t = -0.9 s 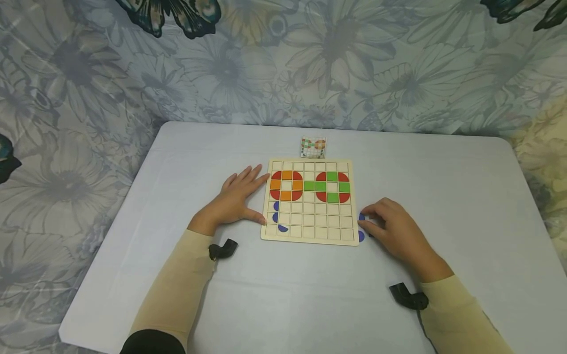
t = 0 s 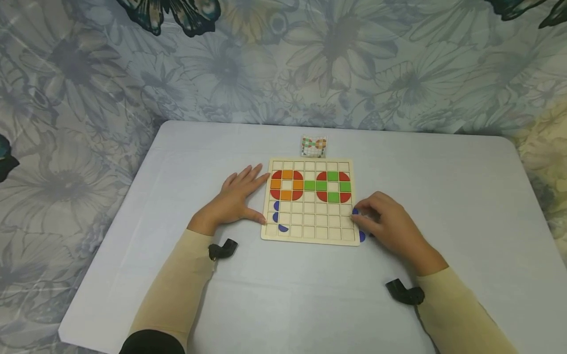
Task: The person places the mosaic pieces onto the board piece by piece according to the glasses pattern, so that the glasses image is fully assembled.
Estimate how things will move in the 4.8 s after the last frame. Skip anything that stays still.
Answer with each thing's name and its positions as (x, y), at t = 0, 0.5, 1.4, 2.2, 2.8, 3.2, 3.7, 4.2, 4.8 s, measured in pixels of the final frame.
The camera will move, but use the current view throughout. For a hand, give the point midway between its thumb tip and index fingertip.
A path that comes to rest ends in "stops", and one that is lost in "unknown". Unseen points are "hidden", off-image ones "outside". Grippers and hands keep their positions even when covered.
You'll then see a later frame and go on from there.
blue semicircle mosaic piece: (355, 211) (346, 210) stops
right hand: (363, 215) (357, 213) (356, 213) (356, 213) (364, 203) (384, 203) (395, 222) (384, 241) (376, 237)

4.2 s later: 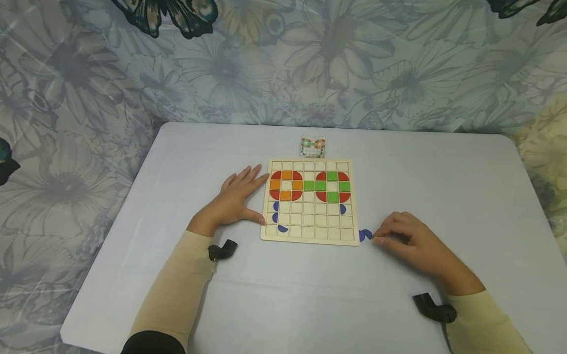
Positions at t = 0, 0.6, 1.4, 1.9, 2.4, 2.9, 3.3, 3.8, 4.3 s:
blue semicircle mosaic piece: (368, 234) (367, 234) (367, 235) (368, 236) (370, 233) (370, 234) (371, 231) (372, 226) (349, 220)
right hand: (383, 241) (375, 237) (375, 240) (376, 240) (378, 238) (377, 238) (377, 237) (378, 231) (357, 224)

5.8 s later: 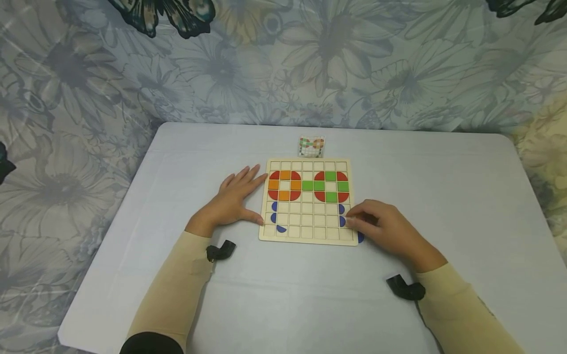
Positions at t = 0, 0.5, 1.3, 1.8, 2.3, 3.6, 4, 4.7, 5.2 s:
blue semicircle mosaic piece: (361, 238) (361, 238) (360, 236) (361, 234) (362, 233) (362, 230) (338, 236) stops
right hand: (355, 222) (377, 203) (368, 238) (369, 238) (369, 236) (369, 236) (346, 241) stops

